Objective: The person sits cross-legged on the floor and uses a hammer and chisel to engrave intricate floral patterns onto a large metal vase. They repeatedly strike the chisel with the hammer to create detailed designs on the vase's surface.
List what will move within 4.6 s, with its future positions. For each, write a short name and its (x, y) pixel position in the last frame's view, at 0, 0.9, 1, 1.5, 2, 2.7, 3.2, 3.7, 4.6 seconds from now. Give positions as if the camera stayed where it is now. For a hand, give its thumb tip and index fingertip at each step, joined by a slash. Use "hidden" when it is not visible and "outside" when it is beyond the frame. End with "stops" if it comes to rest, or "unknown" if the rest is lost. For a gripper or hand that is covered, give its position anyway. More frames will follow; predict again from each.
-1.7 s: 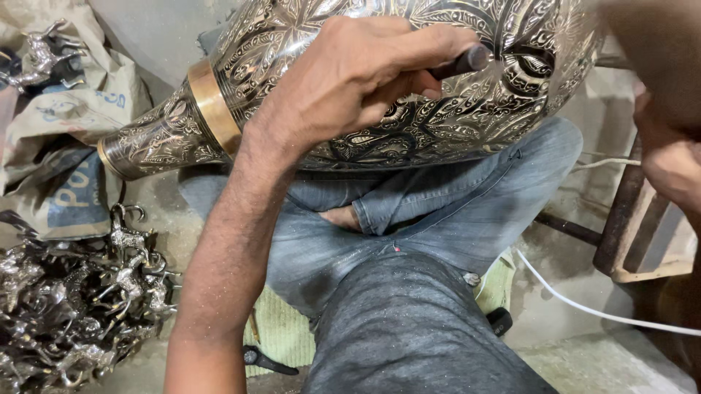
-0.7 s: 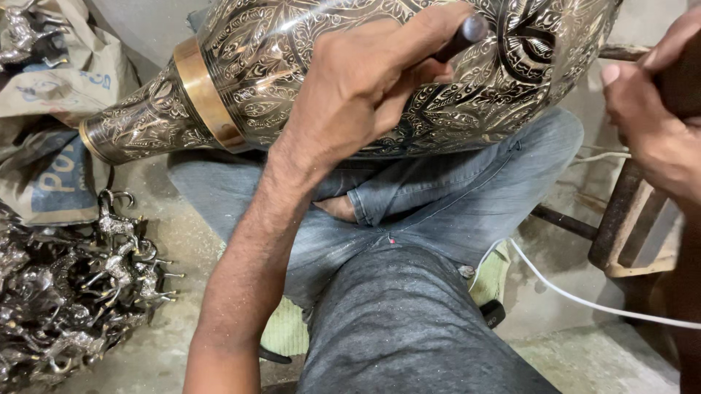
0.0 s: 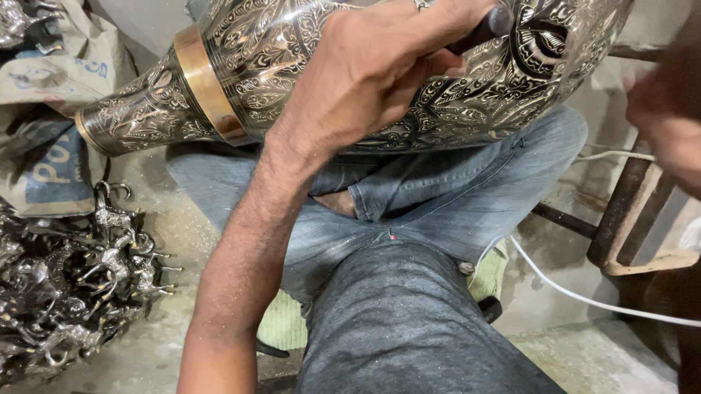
dark metal chisel: (484, 30) (447, 30) (444, 31) (432, 38) (435, 43) (437, 43) (475, 52) stops
wooden striking stick (mallet): (679, 60) (614, 81) (588, 79) hidden hidden hidden (627, 82) (655, 93) (651, 104)
left hand: (427, 63)/(466, 16) (444, 48)/(447, 17) (424, 56)/(425, 34) (424, 54)/(423, 20) (432, 63)/(430, 23) (437, 65)/(427, 33) (433, 68)/(466, 41) (440, 76)/(459, 50) (445, 79)/(464, 47)
right hand: (627, 95)/(647, 74) (601, 148)/(606, 131) (601, 146)/(607, 130) (619, 113)/(629, 94) (616, 107)/(628, 90) (612, 114)/(623, 99) (607, 132)/(617, 117) (606, 136)/(618, 120) (594, 140)/(612, 122)

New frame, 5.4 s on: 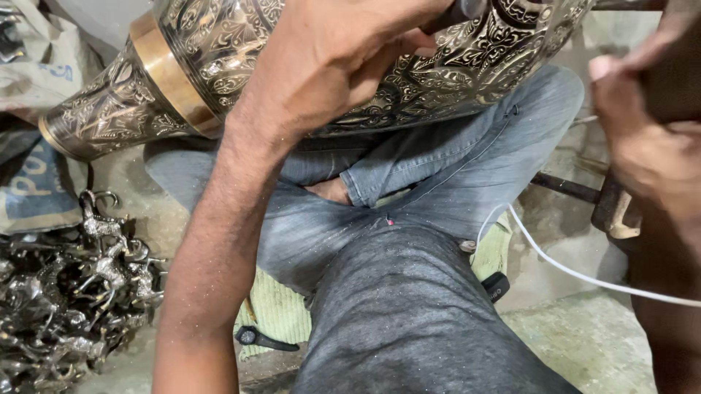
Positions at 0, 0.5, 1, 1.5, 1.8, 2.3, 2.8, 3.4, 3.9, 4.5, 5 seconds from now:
dark metal chisel: (456, 13) (455, 15) (448, 23) (442, 30) outside (453, 18) outside (450, 12) (471, 15) (475, 28) (469, 18)
wooden striking stick (mallet): (677, 66) outside (529, 36) (610, 44) (571, 62) (542, 49) outside (580, 25) outside outside (604, 48)
left hand: (392, 44)/(436, 0) (394, 24)/outside (401, 31)/outside (387, 31)/(458, 8) outside (415, 43)/outside (422, 23)/outside (421, 24)/outside (425, 25)/outside (425, 31)/outside (433, 20)/outside
right hand: (596, 96)/(614, 78) (613, 73)/(624, 59) (614, 62)/(618, 50) (646, 110)/(660, 64) (622, 102)/(638, 85) (552, 137)/(574, 114) (585, 76)/(604, 65) (622, 67)/(636, 52) (621, 94)/(625, 81) (630, 106)/(640, 93) (625, 110)/(633, 101)

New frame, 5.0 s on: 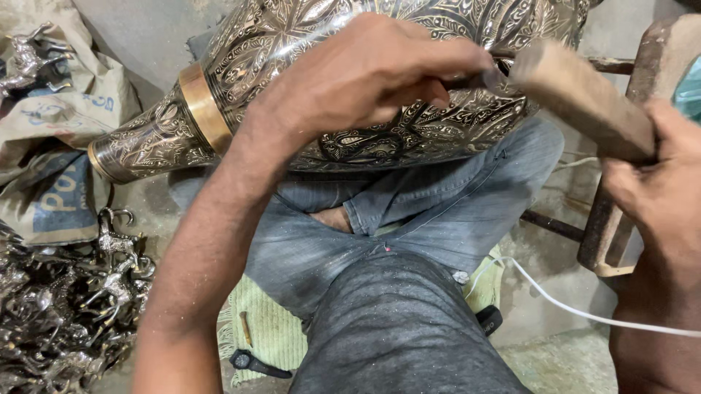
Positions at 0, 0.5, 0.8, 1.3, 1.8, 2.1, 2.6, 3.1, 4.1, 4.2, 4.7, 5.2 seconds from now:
large engraved metal vase: (378, 61) (378, 61) (378, 61) (378, 61) (378, 61) (370, 67) (367, 43) (374, 50) (429, 45) stops
dark metal chisel: (478, 80) (124, 172) (169, 226) (90, 236) (82, 229) (45, 195) outside outside (164, 212) (125, 216) (306, 138) (503, 36)
wooden striking stick (mallet): (592, 104) (666, 87) (644, 162) (428, 224) (422, 252) (422, 252) (422, 252) (422, 252) (422, 252) (422, 247) (450, 240) (614, 145)
left hand: (448, 78)/(495, 62) (163, 170)/(130, 157) (182, 221)/(169, 212) (124, 208)/(79, 216) (90, 204)/(85, 212) outside outside/(13, 137) outside/(30, 162) (191, 207)/(151, 199) (149, 218)/(125, 209) (328, 152)/(303, 120) (510, 56)/(523, 12)
right hand: (611, 157)/(617, 150) (575, 149)/(596, 146) (540, 170)/(560, 168) (462, 271)/(462, 242) (643, 38)/(640, 33) outside outside outside (484, 238)/(496, 213) (466, 276)/(468, 243) (497, 269)/(493, 252) (627, 216)/(630, 204)

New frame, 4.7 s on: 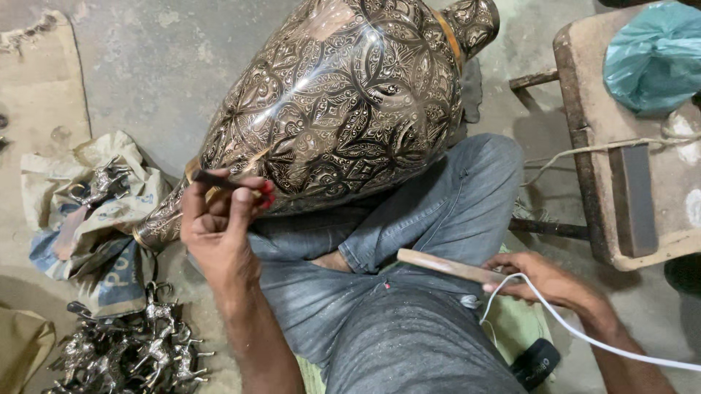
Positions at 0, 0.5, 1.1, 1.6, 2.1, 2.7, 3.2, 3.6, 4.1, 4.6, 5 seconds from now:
dark metal chisel: (225, 183) (331, 93) (347, 88) (344, 87) (347, 84) (351, 82) (354, 79) (354, 79) (361, 81) stops
wooden striking stick (mallet): (460, 270) (568, 142) (475, 86) (432, 70) (370, 100) (386, 74) (608, 80) (416, 78) (451, 75) (468, 76) (461, 83)
left hand: (241, 189)/(223, 173) (347, 102)/(331, 77) (360, 97)/(342, 67) (356, 92)/(340, 69) (359, 100)/(354, 101) (359, 92)/(352, 76) (355, 90)/(354, 68) (353, 88)/(354, 70) (358, 88)/(360, 83) (365, 95)/(358, 59) (364, 88)/(365, 59)
right hand: (487, 283)/(485, 268) (569, 198)/(572, 187) (531, 101)/(533, 72) (496, 81)/(493, 55) (506, 81)/(488, 60) (584, 107)/(578, 106) (582, 112)/(575, 114) (547, 123)/(544, 110) (536, 94)/(525, 66) (542, 96)/(533, 72) (543, 101)/(531, 82)

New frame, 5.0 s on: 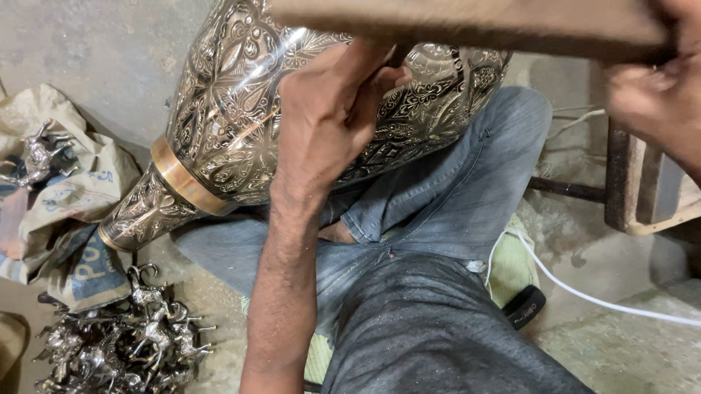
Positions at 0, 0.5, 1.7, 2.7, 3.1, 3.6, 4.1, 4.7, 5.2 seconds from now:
dark metal chisel: (399, 55) (409, 39) (422, 50) (394, 50) (415, 58) (417, 61) (417, 62) (432, 64) (435, 70)
wooden striking stick (mallet): (482, 22) (635, 30) (650, 56) (591, 83) (525, 91) (606, 88) (619, 93) (604, 91) (569, 90)
left hand: (390, 63)/(401, 26) (377, 67)/(400, 29) (383, 85)/(407, 41) (397, 65)/(394, 41) (390, 74)/(418, 46) (390, 80)/(410, 49) (402, 84)/(415, 51) (400, 81)/(423, 53) (398, 84)/(420, 69)
right hand: (609, 66)/(596, 39) (617, 52)/(591, 44) (580, 84)/(574, 44) (541, 115)/(566, 75) (539, 138)/(556, 105) (608, 124)/(588, 111) (583, 118)/(566, 111) (606, 88)/(585, 90) (544, 122)/(559, 111)

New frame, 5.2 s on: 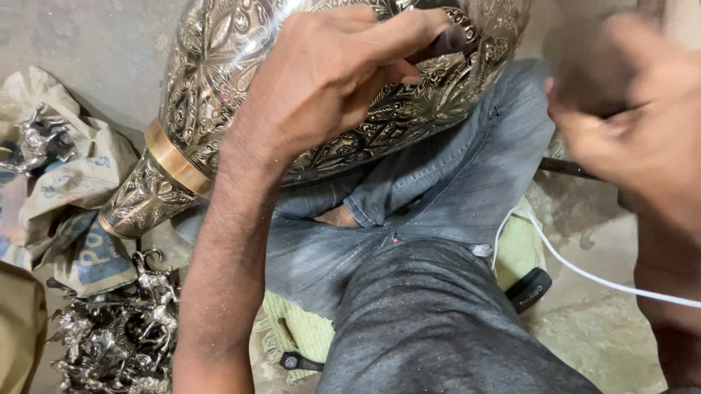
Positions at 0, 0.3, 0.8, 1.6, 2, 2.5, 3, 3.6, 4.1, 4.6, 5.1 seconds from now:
dark metal chisel: (442, 43) (444, 54) (453, 53) (373, 42) (370, 48) (371, 44) (382, 47) (386, 52) (371, 58) (358, 64) (345, 70)
wooden striking stick (mallet): (592, 63) (556, 49) (679, 68) (582, 63) hidden hidden hidden hidden hidden hidden hidden
left hand: (401, 59)/(425, 42) (412, 67)/(440, 37) (411, 72)/(443, 37) (382, 60)/(372, 23) (386, 61)/(373, 33) (366, 64)/(370, 55) (381, 60)/(384, 49) (391, 63)/(385, 55) (387, 57)/(393, 51) (374, 66)/(377, 52) (363, 76)/(339, 56)
right hand: (562, 100)/(580, 87) (555, 82)/(578, 76) (575, 102)/(592, 85) (576, 99)/(594, 65) (584, 90)/(601, 65) (579, 90)/(595, 67) (574, 92)/(589, 71) (571, 93)/(587, 73) (568, 96)/(583, 78) (565, 99)/(582, 82) (558, 105)/(573, 89)

